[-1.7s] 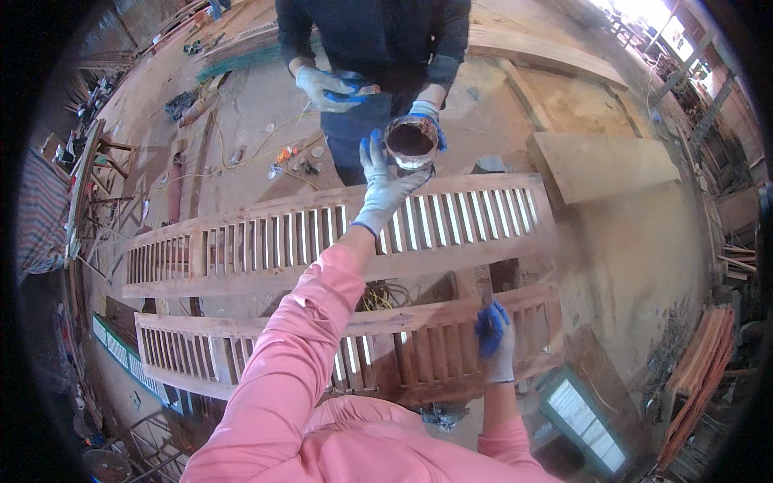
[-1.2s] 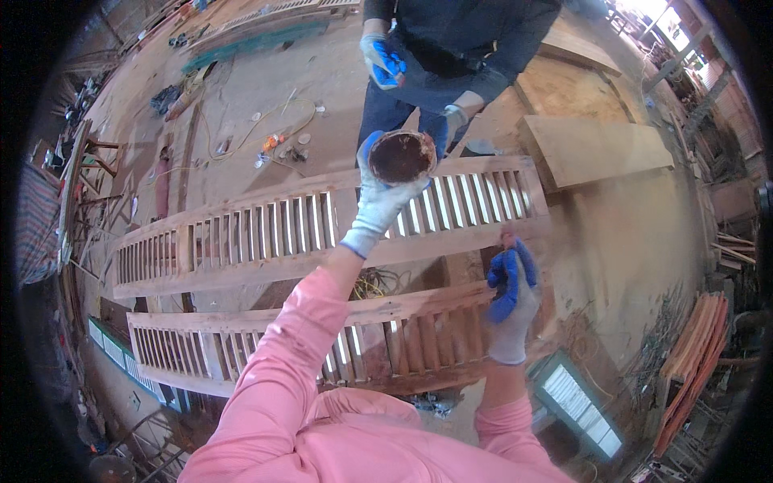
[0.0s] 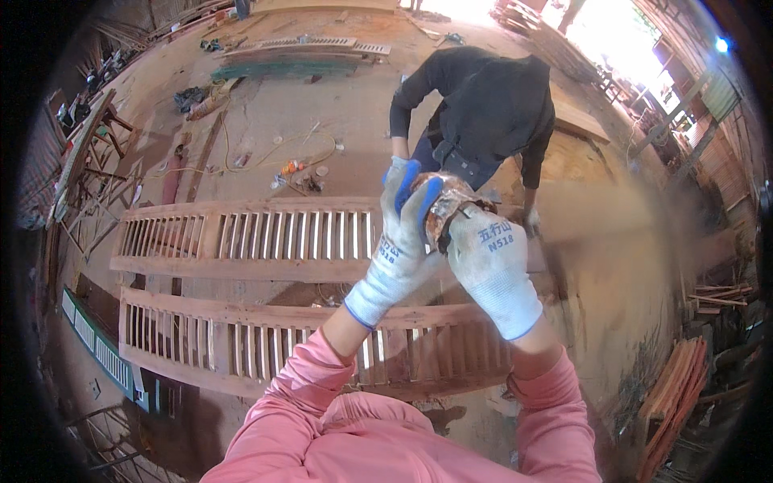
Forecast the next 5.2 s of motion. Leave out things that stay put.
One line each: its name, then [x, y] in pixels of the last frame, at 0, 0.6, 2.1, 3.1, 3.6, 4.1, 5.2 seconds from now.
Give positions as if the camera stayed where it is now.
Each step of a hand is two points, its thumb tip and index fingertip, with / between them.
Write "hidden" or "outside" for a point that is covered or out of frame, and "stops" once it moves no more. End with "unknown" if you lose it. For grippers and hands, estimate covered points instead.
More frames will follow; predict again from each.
small round tub of brown wood filler: [442, 205] [430, 227] [383, 248] [374, 253] stops
small putty knife with blue handle: hidden [448, 277] [484, 278] [415, 337] [336, 369] [286, 392] [148, 359]
left hand: [455, 232]/[434, 178] [428, 255]/[425, 203] [392, 269]/[362, 232] [286, 365]/[257, 342] [196, 391]/[181, 399] [183, 386]/[191, 385] [146, 399]/[146, 395]
right hand: [453, 238]/[451, 225] [422, 251]/[420, 238] [498, 290]/[486, 279] [426, 340]/[418, 336] [345, 386]/[343, 379] [298, 409]/[296, 403] [148, 361]/[150, 358]

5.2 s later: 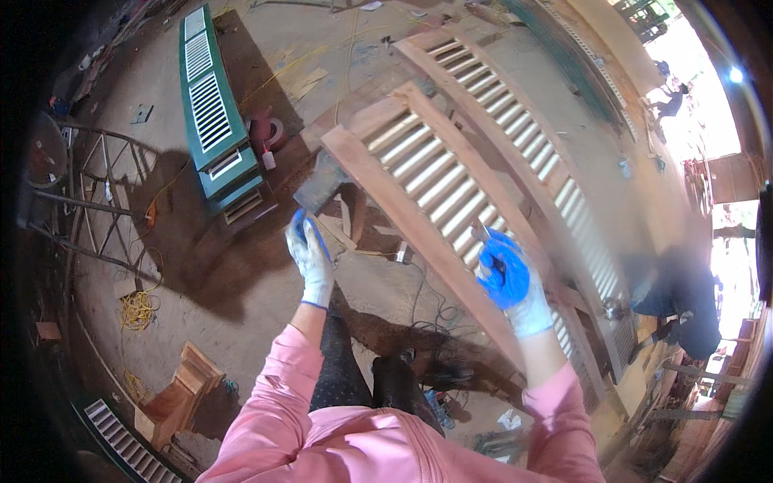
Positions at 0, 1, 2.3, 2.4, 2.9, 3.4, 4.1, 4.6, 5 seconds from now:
small putty knife with blue handle: [482, 233] [420, 127] [428, 118] [427, 117] [422, 120] [420, 116] [424, 124] [422, 122] [436, 130]
left hand: [306, 223]/[300, 213] [308, 168]/[301, 177] stops
right hand: [494, 243]/[479, 232] [430, 132]/[423, 131] [434, 118]/[433, 120] [435, 120]/[435, 116] [440, 134]/[428, 123] [439, 124]/[430, 117] [443, 137]/[430, 129] [439, 130]/[432, 124] [447, 144]/[440, 133]

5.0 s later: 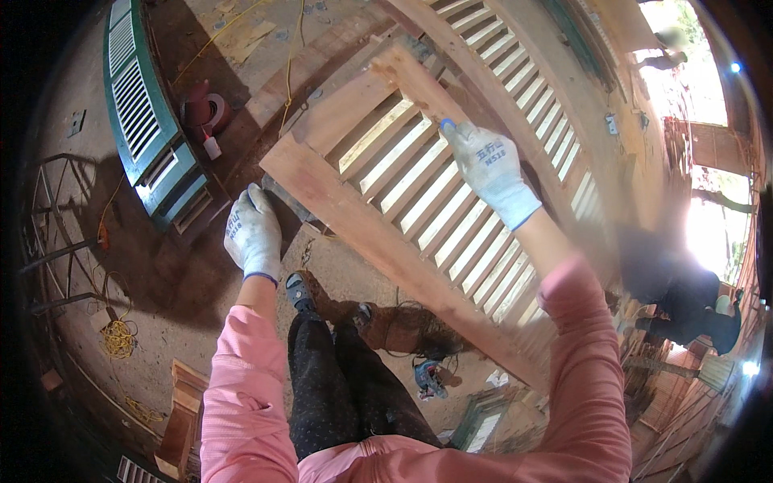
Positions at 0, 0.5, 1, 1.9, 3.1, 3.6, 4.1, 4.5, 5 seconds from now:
small putty knife with blue handle: [441, 122] [445, 127] [443, 125] [445, 117] [454, 151] [451, 147] [460, 144] [462, 151] [453, 150]
right hand: [458, 144]/[448, 127] [467, 146]/[456, 133] [466, 143]/[458, 131] [467, 133]/[457, 123] [469, 178]/[462, 165] [466, 177]/[457, 160] [478, 162]/[469, 149] [483, 168]/[472, 157] [471, 175]/[462, 159]

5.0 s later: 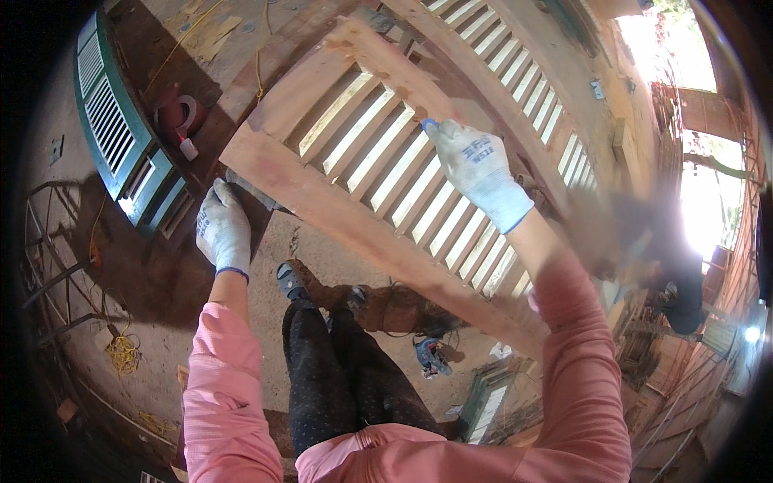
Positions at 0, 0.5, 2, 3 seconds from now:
small putty knife with blue handle: [424, 121] [447, 129] [451, 130] [440, 129]
right hand: [446, 145]/[435, 129] [465, 158]/[455, 134] [467, 153]/[459, 137] [456, 152]/[450, 140]

